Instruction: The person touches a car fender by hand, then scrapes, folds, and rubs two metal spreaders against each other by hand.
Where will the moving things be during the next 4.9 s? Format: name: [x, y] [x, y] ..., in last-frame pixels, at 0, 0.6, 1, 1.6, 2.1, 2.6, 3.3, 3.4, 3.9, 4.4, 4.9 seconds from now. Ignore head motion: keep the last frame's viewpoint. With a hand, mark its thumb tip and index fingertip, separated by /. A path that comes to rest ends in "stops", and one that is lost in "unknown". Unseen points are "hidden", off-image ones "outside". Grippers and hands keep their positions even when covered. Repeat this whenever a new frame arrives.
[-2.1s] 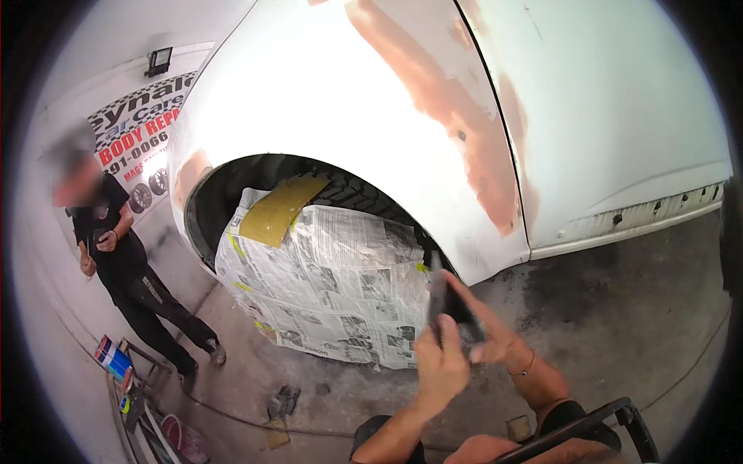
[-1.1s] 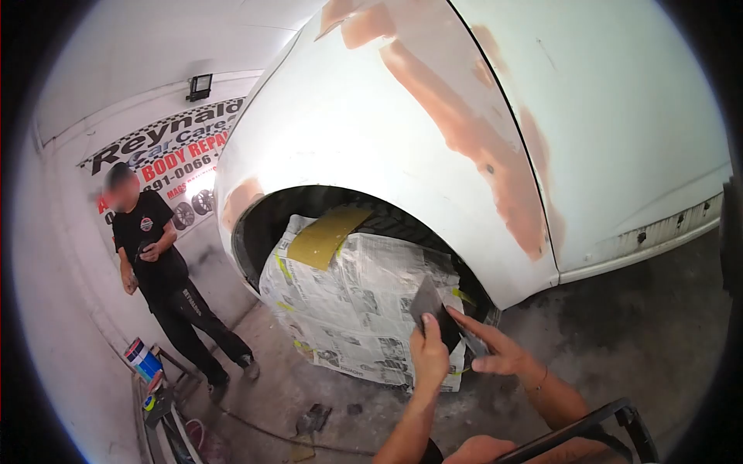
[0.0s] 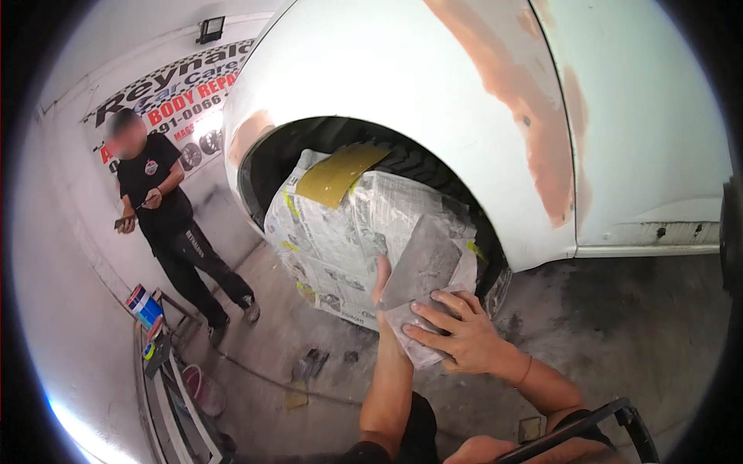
gray metal spreader: [420, 262] [438, 261] [451, 246] [417, 285] [444, 258] [443, 272] [422, 262] [446, 272] [487, 279] [498, 294] [501, 295]
gray metal spreader: [424, 328] [438, 313] [455, 283] [423, 341] [449, 295] [493, 266] [444, 322] [462, 297] [514, 253] [524, 249] [529, 247]
left hand: [380, 260]/[428, 242] [417, 268]/[438, 242] [441, 280]/[441, 247] [356, 274]/[410, 233] [426, 273]/[445, 239] [411, 255]/[423, 244] [384, 267]/[431, 249] [422, 268]/[444, 246] [495, 286]/[486, 251] [515, 304]/[507, 267] [510, 302]/[505, 272]
right hand: [446, 352]/[412, 326] [443, 331]/[428, 298] [448, 301]/[451, 261] [440, 360]/[416, 326] [439, 311]/[449, 272] [501, 278]/[499, 246] [441, 338]/[432, 303] [459, 309]/[457, 279] [510, 280]/[505, 276] [513, 291]/[531, 267] [514, 290]/[530, 267]

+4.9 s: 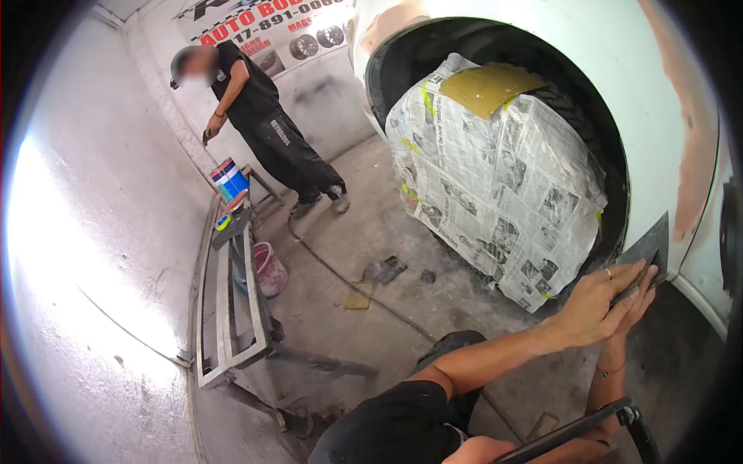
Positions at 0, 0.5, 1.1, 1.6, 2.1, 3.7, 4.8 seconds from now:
gray metal spreader: [627, 282] [631, 268] [601, 237] [571, 224] [599, 224] [579, 222] [570, 213]
gray metal spreader: [651, 247] [649, 240] [608, 266] [581, 282] [597, 273] [620, 316] [636, 313]
left hand: [632, 294]/[637, 261] [625, 271]/[627, 249] [600, 238]/[593, 201] [583, 224]/[568, 185] [594, 233]/[601, 205] [562, 262]/[571, 236] [542, 194]/[561, 188]
right hand: [622, 283]/[645, 267] [649, 271]/[635, 256] [603, 276]/[608, 242] [577, 292]/[580, 251] [597, 280]/[595, 241] [623, 295]/[612, 262] [642, 301]/[644, 255]

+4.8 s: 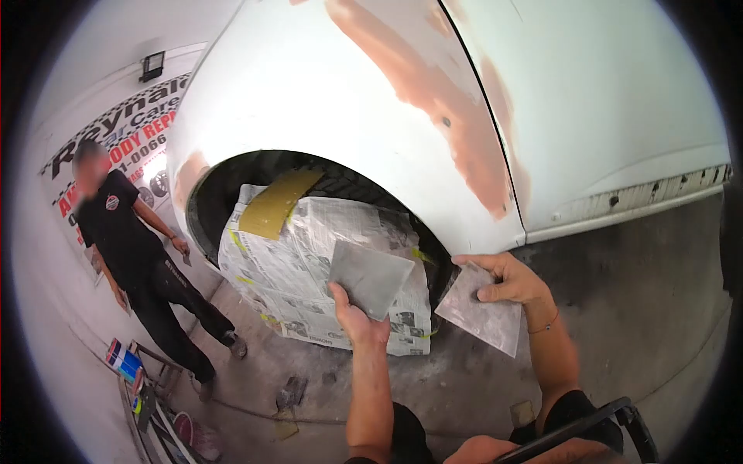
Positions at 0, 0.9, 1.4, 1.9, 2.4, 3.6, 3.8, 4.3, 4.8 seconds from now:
gray metal spreader: [370, 278] [379, 276] [370, 291] [365, 288] [379, 290] [434, 284] [453, 286] [562, 227] [485, 251]
gray metal spreader: [481, 309] [482, 310] [512, 245] [379, 334] [385, 349] hidden hidden hidden hidden
left hand: [334, 281]/[354, 263] [342, 279]/[356, 271] [360, 280]/[368, 261] [325, 284]/[378, 259] [332, 287]/[389, 260] [407, 284]/[414, 270] [419, 284]/[425, 279] [428, 284]/[434, 278] [442, 294]/[452, 287]
right hand: [477, 298]/[458, 262] [478, 299]/[460, 258] [514, 259]/[524, 224] [396, 357]/[367, 331] [402, 371]/[367, 341] [439, 289]/[440, 277] [459, 282]/[459, 288] [575, 236]/[594, 217] [509, 250]/[497, 242]

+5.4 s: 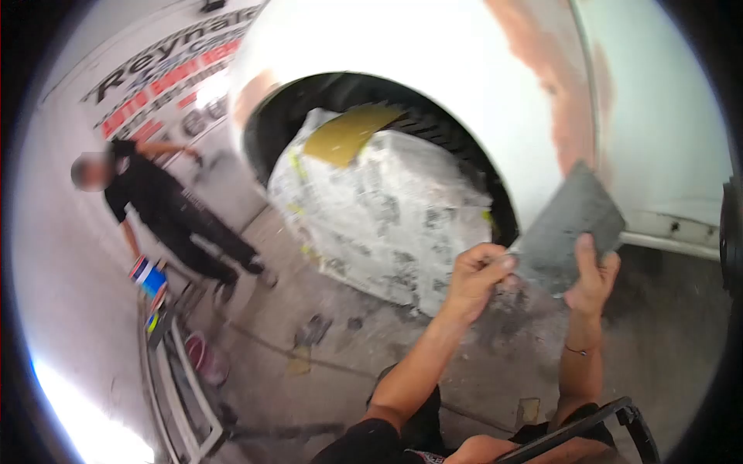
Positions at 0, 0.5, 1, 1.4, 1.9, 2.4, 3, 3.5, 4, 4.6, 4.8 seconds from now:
gray metal spreader: [568, 230] [578, 227] [574, 221] [569, 220] [458, 224] [433, 217] [552, 276] [537, 257] [491, 248] [553, 273] [538, 251]
gray metal spreader: hidden hidden hidden hidden [477, 219] [559, 206] [574, 221] [563, 262] [515, 265] [561, 223] [561, 263]
left hand: [507, 260]/[507, 259] [493, 258]/[497, 273] [514, 255]/[526, 243] [501, 253]/[506, 246] [440, 234]/[455, 216] [422, 223]/[416, 212] [543, 314]/[566, 259] [545, 291]/[549, 245] [496, 257]/[496, 245] [549, 308]/[560, 252] [548, 288]/[541, 240]
right hand: [584, 240]/[580, 230] [595, 226]/[585, 217] [591, 224]/[583, 215] [583, 226]/[578, 217] [494, 288]/[506, 238] [570, 221]/[570, 209] [604, 244]/[566, 202] [599, 262]/[536, 208] [547, 266]/[506, 222] [612, 239]/[559, 197] [602, 249]/[540, 209]

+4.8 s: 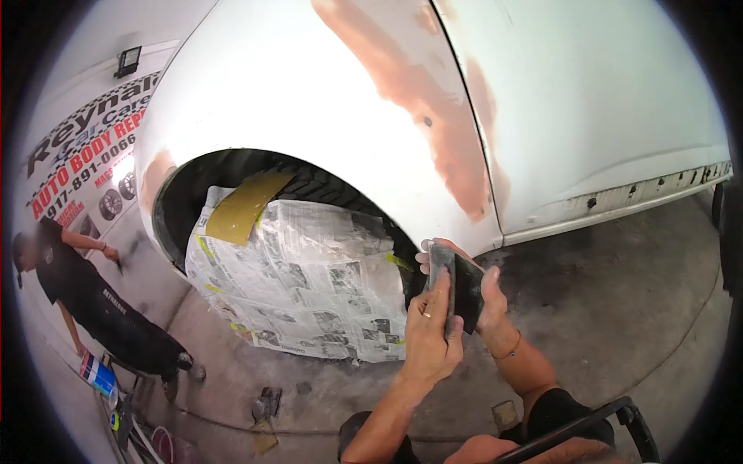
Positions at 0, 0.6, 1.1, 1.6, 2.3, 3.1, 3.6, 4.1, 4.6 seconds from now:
gray metal spreader: [442, 284] [386, 291] [455, 283] [419, 296] [455, 282] [387, 295] [367, 282] [360, 294] [376, 273]
gray metal spreader: [467, 290] [423, 304] [484, 271] [441, 297] [461, 247] [416, 287] [377, 344] [362, 359] [380, 308]
left hand: [463, 315]/[442, 274] [387, 302]/[390, 284] [491, 334]/[472, 290] [439, 315]/[409, 281] [487, 332]/[468, 295] [378, 288]/[389, 309] [338, 282]/[357, 267] [314, 292]/[359, 265] [338, 294]/[373, 272]
right hand: [504, 266]/[434, 244] [461, 298]/[401, 267] [519, 286]/[449, 238] [474, 286]/[414, 265] [508, 230]/[464, 227] [428, 308]/[411, 264] [398, 356]/[368, 332] [384, 377]/[349, 349] [377, 327]/[372, 283]

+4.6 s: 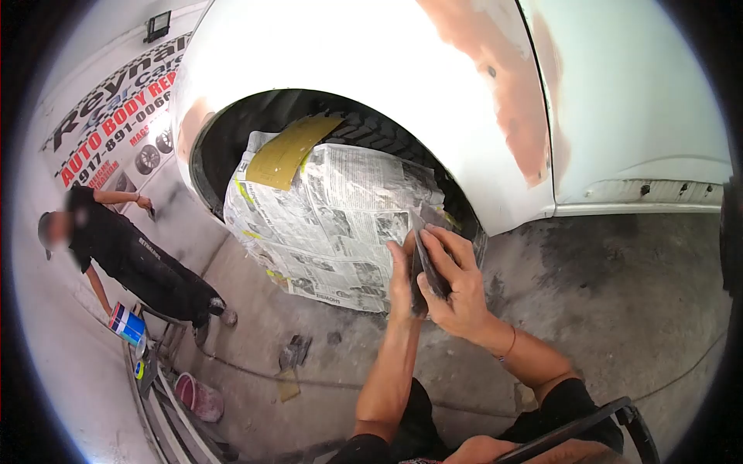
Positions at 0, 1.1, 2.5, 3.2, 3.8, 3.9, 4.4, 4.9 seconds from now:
gray metal spreader: [427, 226] [414, 226] [422, 251] [380, 244] [395, 239] [392, 238] [432, 234] [396, 260]
gray metal spreader: [430, 264] [502, 216] [477, 256] [507, 276] [502, 249] [503, 253] [660, 212] [544, 219]
left hand: [385, 245]/[424, 225] [394, 234]/[396, 219] [427, 258]/[428, 244] [391, 272]/[371, 247] [378, 250]/[394, 237] [400, 254]/[388, 235] [408, 240]/[408, 229] [393, 242]/[431, 225]
right hand: [423, 285]/[424, 237] [499, 224]/[494, 195] [490, 245]/[476, 232] [507, 252]/[500, 196] [516, 229]/[510, 212] [517, 234]/[510, 215] [675, 231]/[690, 218] [542, 238]/[545, 218]

